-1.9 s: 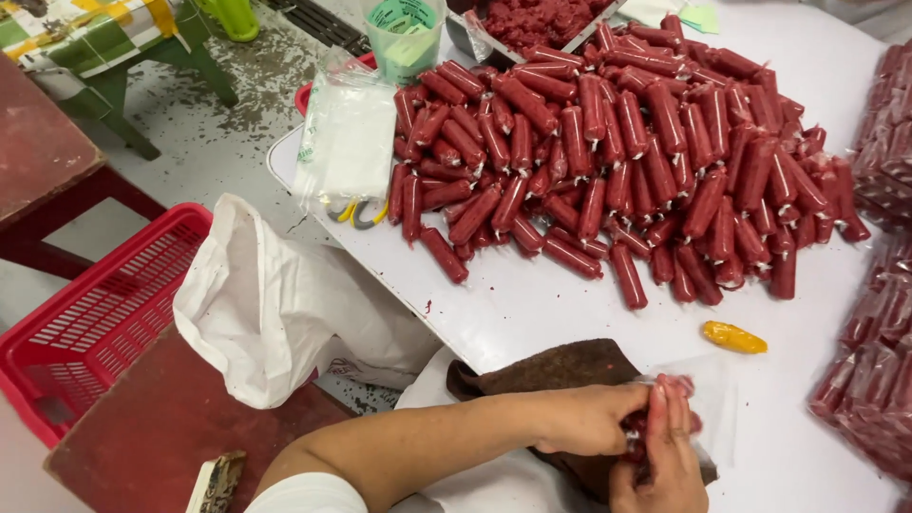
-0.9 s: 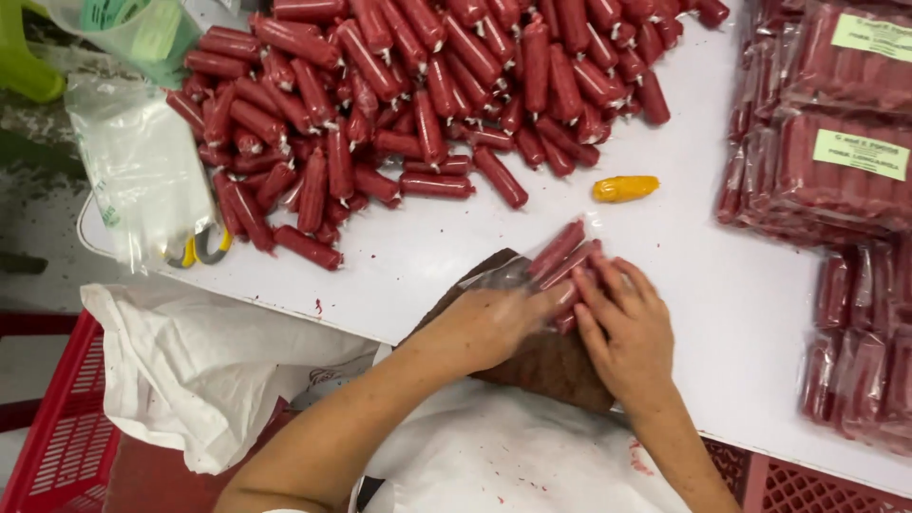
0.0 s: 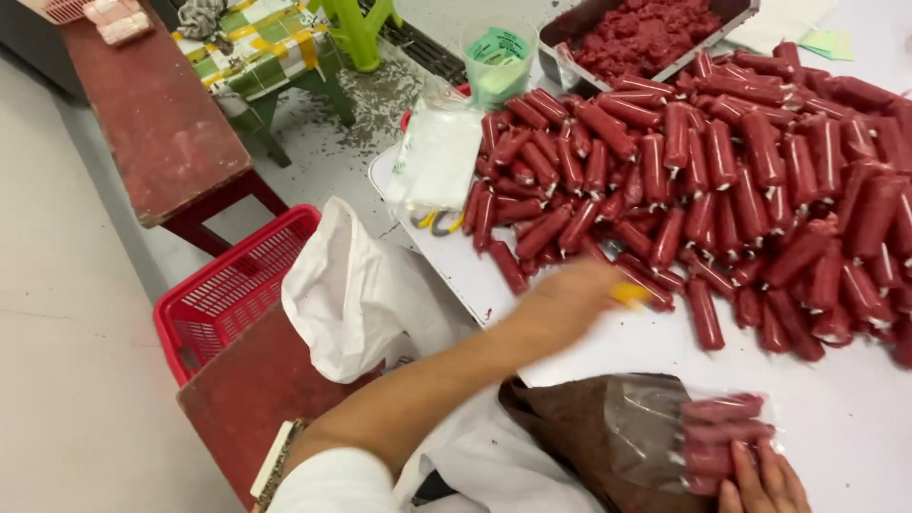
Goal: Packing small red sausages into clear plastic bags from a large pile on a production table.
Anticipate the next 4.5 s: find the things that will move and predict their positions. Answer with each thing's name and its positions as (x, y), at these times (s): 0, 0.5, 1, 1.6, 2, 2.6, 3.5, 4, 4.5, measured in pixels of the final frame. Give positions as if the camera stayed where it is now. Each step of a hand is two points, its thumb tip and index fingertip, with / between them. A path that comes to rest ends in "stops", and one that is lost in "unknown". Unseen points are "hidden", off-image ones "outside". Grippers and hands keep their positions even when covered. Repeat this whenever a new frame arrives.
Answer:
clear plastic bag of sausages: (691, 435) (702, 443) (703, 449) (695, 434) (680, 426) (701, 431) (695, 419) (721, 423) (776, 433)
yellow sausage-shaped piece: (628, 294) (507, 220) (523, 225) (698, 367) (691, 352) stops
small red sausage: (507, 266) (507, 266) (507, 266) (507, 275) (506, 281) (615, 461) (600, 396) (695, 417) hidden
left hand: (618, 302)/(621, 298) (488, 230)/(500, 219) (493, 224)/(512, 219) (559, 281)/(539, 272) (489, 297)/(501, 270) (640, 439)/(691, 441) (594, 412)/(608, 389) (641, 408)/(666, 399) (742, 432)/(736, 436)
right hand: (725, 489)/(726, 479) (742, 492)/(749, 459) (744, 491)/(757, 456) (733, 483)/(783, 451) (722, 480)/(791, 450) (742, 451)/(786, 426) (804, 466)/(805, 426) (900, 463)/(869, 407) (856, 422)/(832, 375)

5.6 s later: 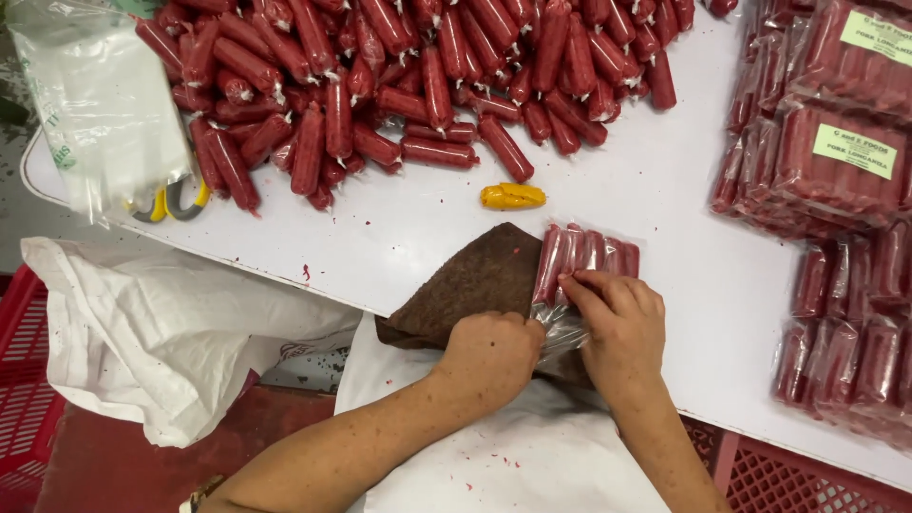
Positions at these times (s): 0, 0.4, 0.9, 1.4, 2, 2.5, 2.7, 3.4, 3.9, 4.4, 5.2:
clear plastic bag of sausages: (581, 278) (582, 262) (580, 281) (587, 287) (583, 292) (599, 291) (607, 291) (567, 307) (547, 294) (560, 295) (582, 273)
yellow sausage-shaped piece: (512, 197) (512, 197) (529, 193) (543, 165) (562, 127) (543, 154) stops
left hand: (525, 343)/(515, 350) (522, 332)/(512, 339) (521, 203)/(533, 191) (580, 219)/(581, 225) (529, 223)/(614, 173) (608, 328)/(625, 301) (621, 321)/(631, 306) (526, 341)/(542, 290) (530, 290)/(475, 219) (534, 264)/(500, 209) (549, 231)/(530, 188)
right hand: (578, 299)/(565, 287) (557, 280)/(541, 269) (560, 305)/(538, 269) (559, 306)/(539, 271) (596, 346)/(612, 319) (591, 378)/(591, 367) (584, 392)/(580, 378) (587, 303)/(572, 255) (544, 337)/(580, 255) (543, 254)/(536, 234) (564, 320)/(593, 221)

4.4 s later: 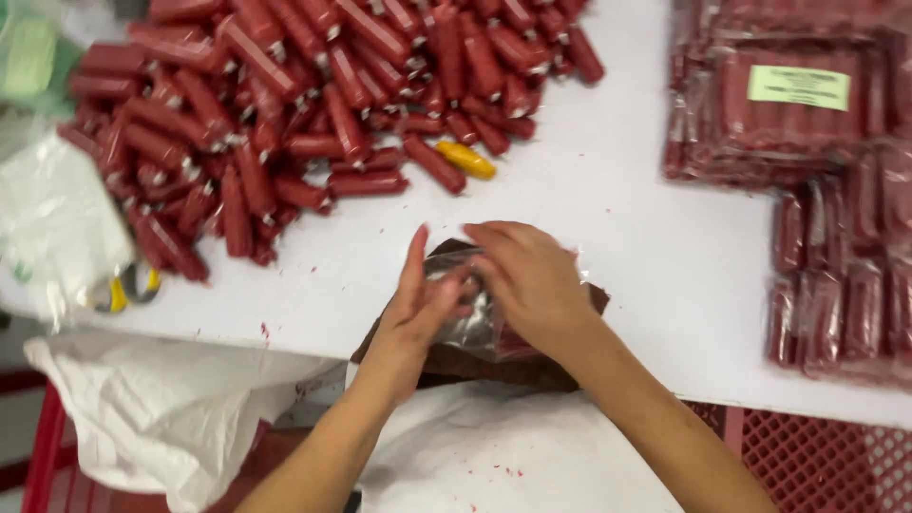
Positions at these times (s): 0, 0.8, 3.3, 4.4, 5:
clear plastic bag of sausages: (499, 306) (513, 281) (511, 281) (539, 283) (540, 289)
pale green paper label: hidden hidden (63, 7) (521, 304) (558, 279)
left hand: (456, 285)/(426, 229) (449, 256)/(450, 202) (36, 47)/(46, 58) (518, 304)/(512, 308) (477, 277)/(495, 291)
right hand: (470, 270)/(465, 248) (511, 330)/(518, 223) (552, 305)/(568, 261) (572, 340)/(579, 251) (582, 238)/(559, 209)

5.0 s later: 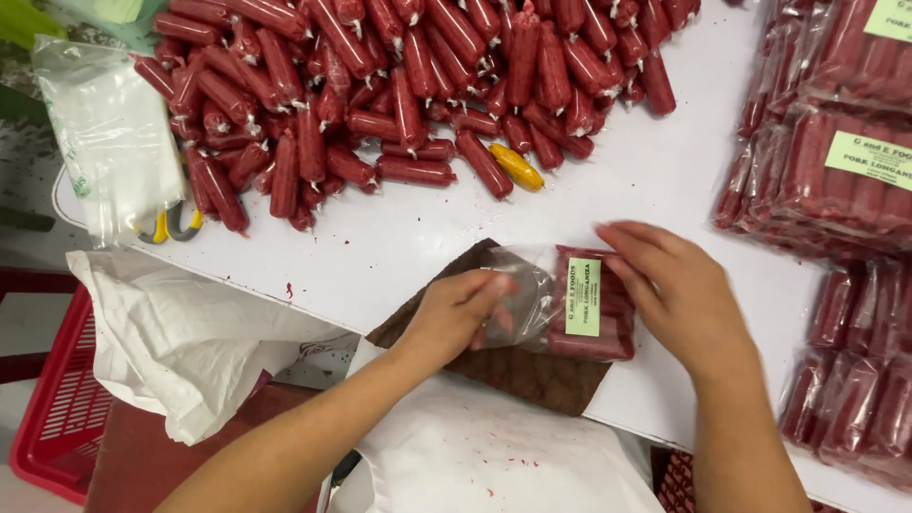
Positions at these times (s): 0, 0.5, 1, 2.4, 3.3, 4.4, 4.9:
clear plastic bag of sausages: (563, 302) (584, 339) (599, 351) outside hidden outside outside
pale green paper label: (583, 296) hidden hidden outside hidden outside outside
clear plastic bag: hidden hidden hidden hidden hidden (576, 435) (684, 373)
left hand: (503, 277)/(517, 294) (471, 453)/(474, 274) (555, 359)/(545, 349) outside (170, 219)/(154, 202) (539, 456)/(565, 400) (643, 313)/(609, 308)
right hand: (616, 261)/(599, 228) (667, 308)/(657, 305) (675, 362)/(681, 364) (699, 336)/(784, 299) (578, 255)/(588, 215) (612, 436)/(641, 329) (609, 356)/(646, 320)

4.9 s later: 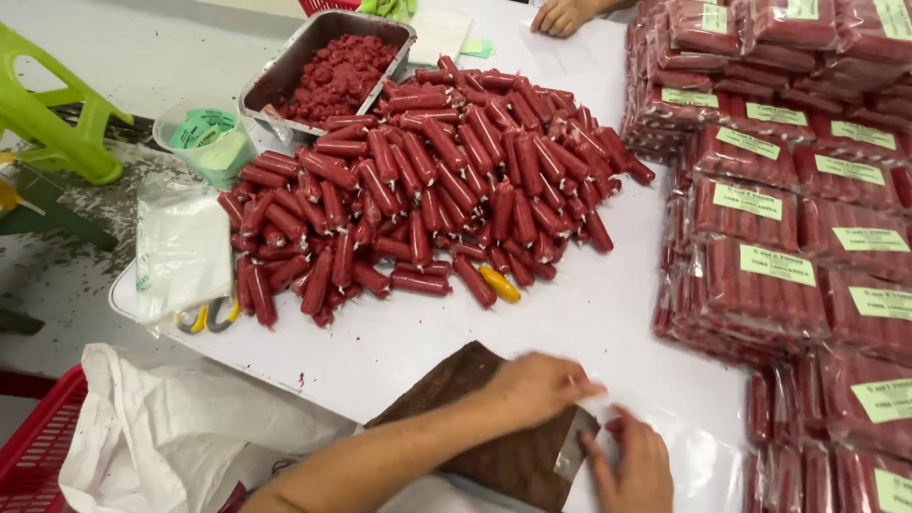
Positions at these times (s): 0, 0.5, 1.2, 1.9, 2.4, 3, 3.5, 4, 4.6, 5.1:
yellow sausage-shaped piece: (499, 284) (499, 284) (508, 296) (531, 307) (551, 317) (522, 326) (497, 334) stops
clear plastic bag: (648, 449) (653, 434) (636, 410) (630, 387) (640, 397) (650, 404) (659, 402) (655, 403) (655, 400) (647, 393)
small red sausage: hidden hidden hidden hidden hidden (561, 325) (573, 354) stops
small red sausage: hidden hidden hidden hidden hidden hidden hidden (585, 348) (552, 315) (556, 342)
left hand: (606, 388)/(582, 392) (561, 163)/(554, 118) (508, 296)/(504, 285) (577, 341)/(571, 345) (570, 308)/(545, 296) (538, 338)/(576, 318) (561, 253)/(543, 230) (593, 377)/(595, 357) (531, 229)/(552, 233) (559, 347)/(599, 330)
right hand: (586, 440)/(614, 407) (567, 443)/(581, 429) (618, 465)/(604, 449) (621, 454)/(592, 431) (622, 465)/(599, 435) (625, 471)/(603, 432) (621, 458)/(609, 432) (618, 459)/(606, 434) (630, 467)/(598, 433) (619, 471)/(592, 418)

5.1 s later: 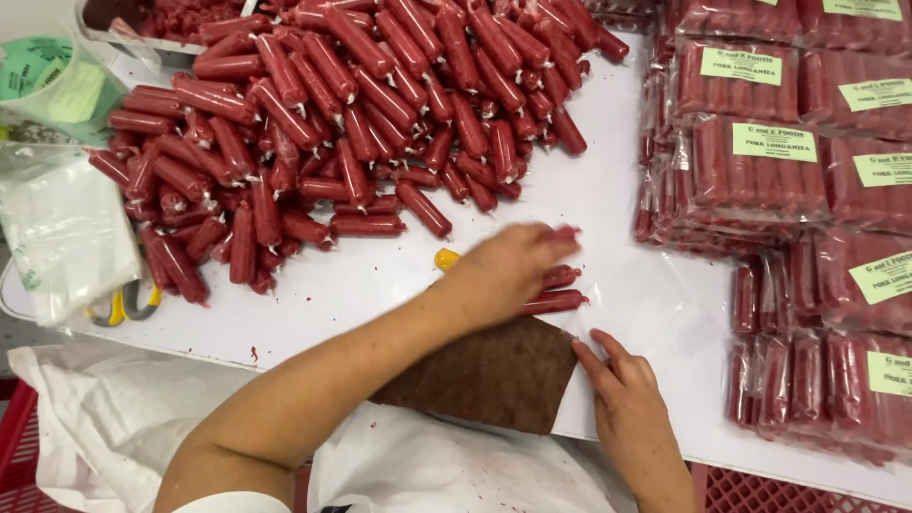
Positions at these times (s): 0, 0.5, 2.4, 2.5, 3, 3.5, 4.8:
clear plastic bag: (634, 306) (662, 300) (529, 323) (536, 326) (531, 337) (529, 323) (512, 337)
small red sausage: (550, 301) (562, 352) (565, 342) (568, 345) (554, 359) (541, 359) (538, 376)
small red sausage: (550, 278) (563, 332) (554, 324) (556, 330) (551, 334) (544, 331) (533, 353)
small red sausage: (530, 271) (538, 310) (539, 306) (540, 315) (535, 315) (540, 302) (520, 318)
small red sausage: (559, 238) (539, 293) hidden hidden hidden hidden (518, 298)
left hand: (536, 272)/(578, 247) (543, 372)/(571, 279) (519, 339)/(551, 306) (510, 376)/(540, 310) (529, 360)/(519, 330) (510, 335)/(526, 306) (455, 361)/(508, 349)
right hand: (609, 388)/(578, 341) (629, 386)/(636, 321) (486, 415)/(463, 363) (516, 402)/(516, 362) (574, 337)/(583, 306) (570, 349)/(556, 311) (559, 330)/(550, 304)

